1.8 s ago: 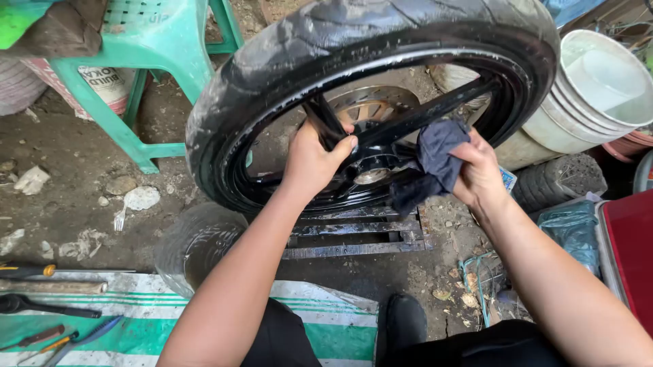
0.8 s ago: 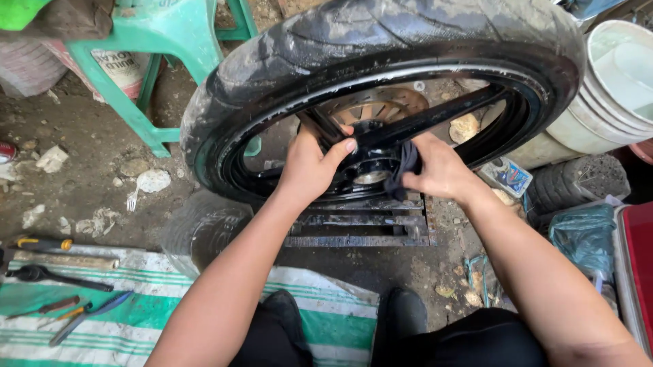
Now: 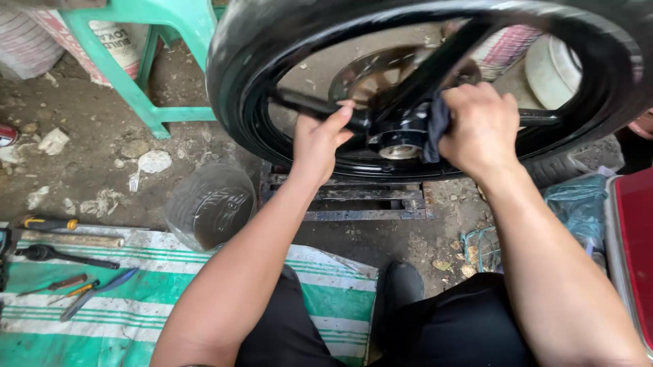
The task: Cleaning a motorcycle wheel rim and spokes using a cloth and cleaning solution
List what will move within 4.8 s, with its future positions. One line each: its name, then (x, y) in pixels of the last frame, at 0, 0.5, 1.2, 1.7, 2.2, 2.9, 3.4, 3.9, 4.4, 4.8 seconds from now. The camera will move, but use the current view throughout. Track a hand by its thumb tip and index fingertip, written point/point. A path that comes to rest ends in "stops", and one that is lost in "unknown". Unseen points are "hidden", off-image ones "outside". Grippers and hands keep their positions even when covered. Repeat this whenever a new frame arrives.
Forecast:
black motorcycle wheel with tire: (400, 110) (401, 134) (396, 123) (401, 116) (405, 117) (402, 119) (404, 110) (392, 112) (397, 110) (386, 109)
dark blue cloth: (437, 126) (421, 143) (400, 128) (395, 152) (405, 151) (398, 154) (404, 146) (392, 144) (399, 142) (394, 129)
left hand: (351, 109)/(339, 97) (367, 143)/(349, 106) (391, 101)/(378, 86) (400, 110)/(387, 89) (397, 112)/(382, 98) (400, 106)/(387, 92) (401, 106)/(387, 89) (384, 95)/(370, 85) (391, 94)/(377, 83) (382, 89)/(367, 74)
right hand: (448, 136)/(447, 106) (444, 147)/(430, 118) (411, 136)/(396, 104) (418, 144)/(410, 120) (427, 146)/(437, 119) (410, 139)/(426, 124) (423, 137)/(438, 130) (412, 118)/(410, 107) (423, 137)/(420, 109) (418, 125)/(395, 115)

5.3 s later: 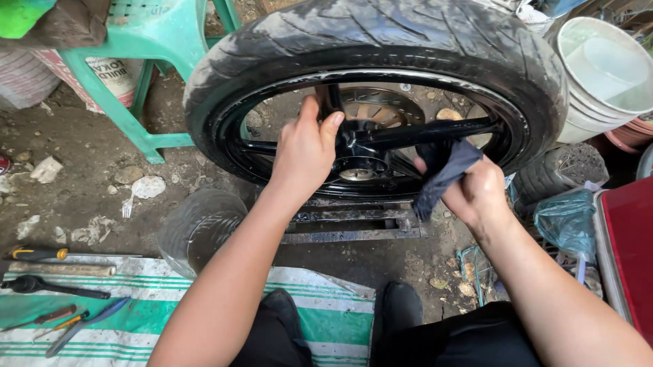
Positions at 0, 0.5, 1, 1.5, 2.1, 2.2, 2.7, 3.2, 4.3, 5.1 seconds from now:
black motorcycle wheel with tire: (363, 138) (380, 143) (387, 129) (371, 149) (373, 146) (374, 146) (374, 148) (368, 144) (367, 153) (365, 152)
dark blue cloth: (445, 173) (406, 144) (401, 133) (428, 182) (383, 166) (376, 180) (380, 175) (372, 172) (384, 152) (398, 153)
left hand: (337, 116)/(324, 107) (288, 132)/(291, 132) (383, 126)/(365, 79) (378, 111)/(370, 110) (382, 113)/(368, 99) (388, 116)/(377, 119) (391, 122)/(372, 116) (379, 113)/(366, 104) stops
right hand: (453, 151)/(442, 135) (428, 120)/(411, 113) (410, 124)/(402, 68) (446, 217)/(440, 129) (395, 149)/(403, 142) (393, 165)/(386, 145) (406, 180)/(388, 148) (387, 171)/(380, 150) (389, 178)/(368, 161) (397, 184)/(380, 160)

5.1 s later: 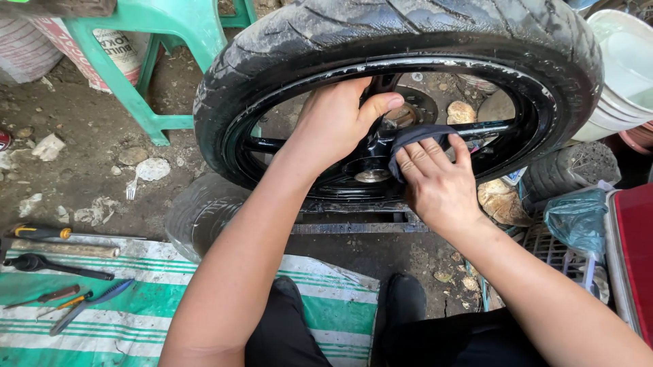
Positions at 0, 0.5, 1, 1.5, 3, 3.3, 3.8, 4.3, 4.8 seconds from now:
black motorcycle wheel with tire: (380, 138) (382, 142) (388, 137) (392, 141) (399, 147) (401, 153) (386, 147) (376, 150) (371, 146)
dark blue cloth: (413, 141) (399, 173) (398, 178) (405, 178) (405, 179) (405, 194) (395, 161) (389, 181) (382, 174)
left hand: (396, 101)/(379, 86) (405, 110)/(396, 86) (404, 115)/(395, 88) (414, 119)/(405, 95) (413, 136)/(409, 115) (423, 135)/(410, 129) (406, 119)/(398, 111) (376, 135)/(374, 125) (384, 122)/(372, 129)
right hand: (409, 173)/(393, 147) (408, 158)/(401, 141) (404, 154)/(419, 143) (412, 159)/(427, 146) (416, 163)/(426, 148) (419, 169)/(432, 160) (410, 170)/(400, 147) (409, 182)/(391, 152) (392, 172)/(396, 156)

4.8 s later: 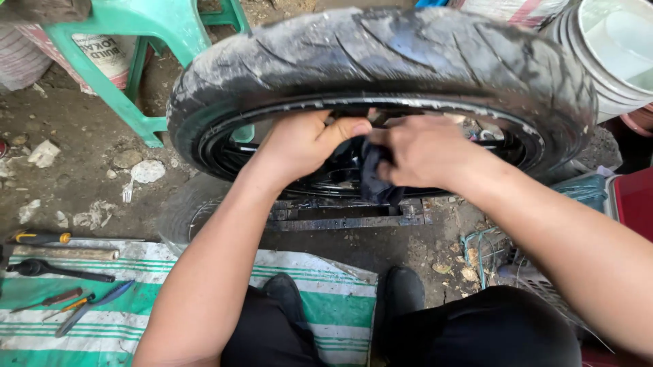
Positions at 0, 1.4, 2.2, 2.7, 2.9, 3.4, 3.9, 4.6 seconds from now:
black motorcycle wheel with tire: (359, 148) (364, 142) (338, 135) (384, 139) (386, 139) (359, 145) (369, 139) (371, 149)
dark blue cloth: (374, 173) (379, 161) (412, 165) (415, 139) (418, 139) (433, 173) (381, 163) (381, 164)
left hand: (370, 123)/(361, 129) (383, 123)/(381, 95) (318, 86)/(297, 84) (295, 129)/(304, 140) (321, 150)/(307, 181) (356, 98)/(357, 85) (380, 107)/(377, 93) (378, 116)/(375, 99)
right hand: (384, 171)/(389, 155) (388, 160)/(380, 130) (438, 155)/(444, 134) (449, 125)/(436, 110) (450, 131)/(429, 94) (464, 190)/(446, 143) (403, 180)/(384, 138) (369, 178)/(419, 165)

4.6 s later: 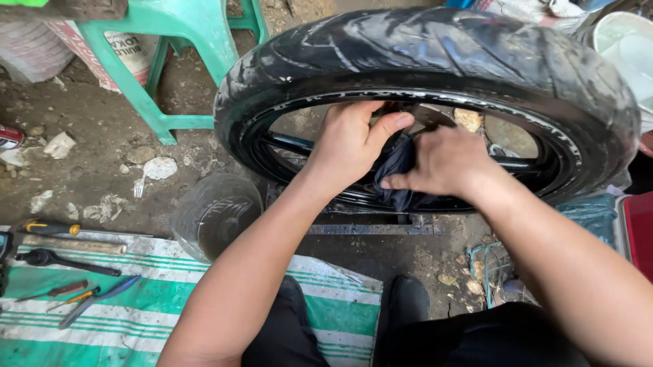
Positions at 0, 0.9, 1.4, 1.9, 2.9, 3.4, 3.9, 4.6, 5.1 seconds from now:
dark blue cloth: (396, 167) (389, 168) (398, 178) (396, 179) (466, 159) (433, 124) (430, 125) (450, 134) (445, 128)
left hand: (402, 119)/(399, 102) (404, 120)/(402, 100) (420, 133)/(413, 116) (413, 121)/(411, 106) (404, 108)/(396, 94) (407, 121)/(404, 100) (401, 118)/(402, 98) (418, 123)/(416, 105) (413, 118)/(410, 116)
right hand: (385, 180)/(433, 169) (388, 182)/(406, 143) (394, 184)/(427, 159) (400, 188)/(410, 152) (509, 149)/(505, 161) (429, 177)/(416, 146) (397, 178)/(404, 142) (405, 180)/(418, 154) (415, 178)/(427, 152)

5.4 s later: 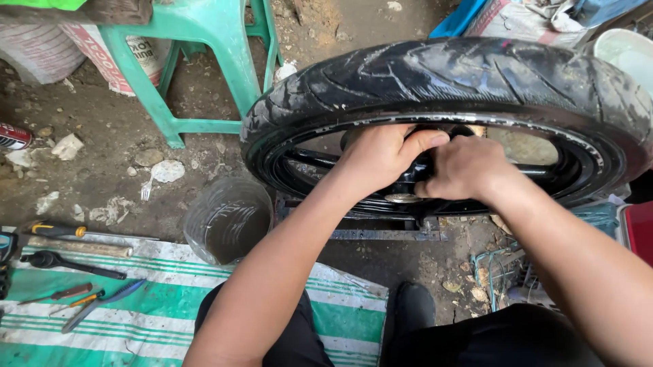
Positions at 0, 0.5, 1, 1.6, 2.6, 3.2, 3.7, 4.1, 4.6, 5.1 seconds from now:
black motorcycle wheel with tire: (418, 163) (422, 168) (415, 160) (414, 159) (412, 158) (413, 154) (412, 153) (414, 152) (410, 154) (400, 144)
dark blue cloth: (449, 143) (468, 147) (448, 146) (448, 137) (448, 130) (451, 164) (435, 160) (431, 162) (436, 172) (440, 158)
left hand: (436, 145)/(431, 130) (438, 144)/(424, 149) (429, 140)/(426, 123) (426, 132)/(426, 115) (427, 129)/(424, 112) (427, 122)/(423, 116) (419, 109)/(423, 86) (428, 107)/(431, 91) (413, 114)/(417, 105) (392, 95)/(381, 69)
right hand: (425, 191)/(449, 171) (421, 198)/(440, 175) (435, 200)/(443, 160) (417, 187)/(428, 144) (414, 185)/(419, 148) (497, 186)/(482, 148) (418, 187)/(436, 172) (417, 189)/(428, 192) (455, 191)/(447, 189) (476, 154)/(481, 147)

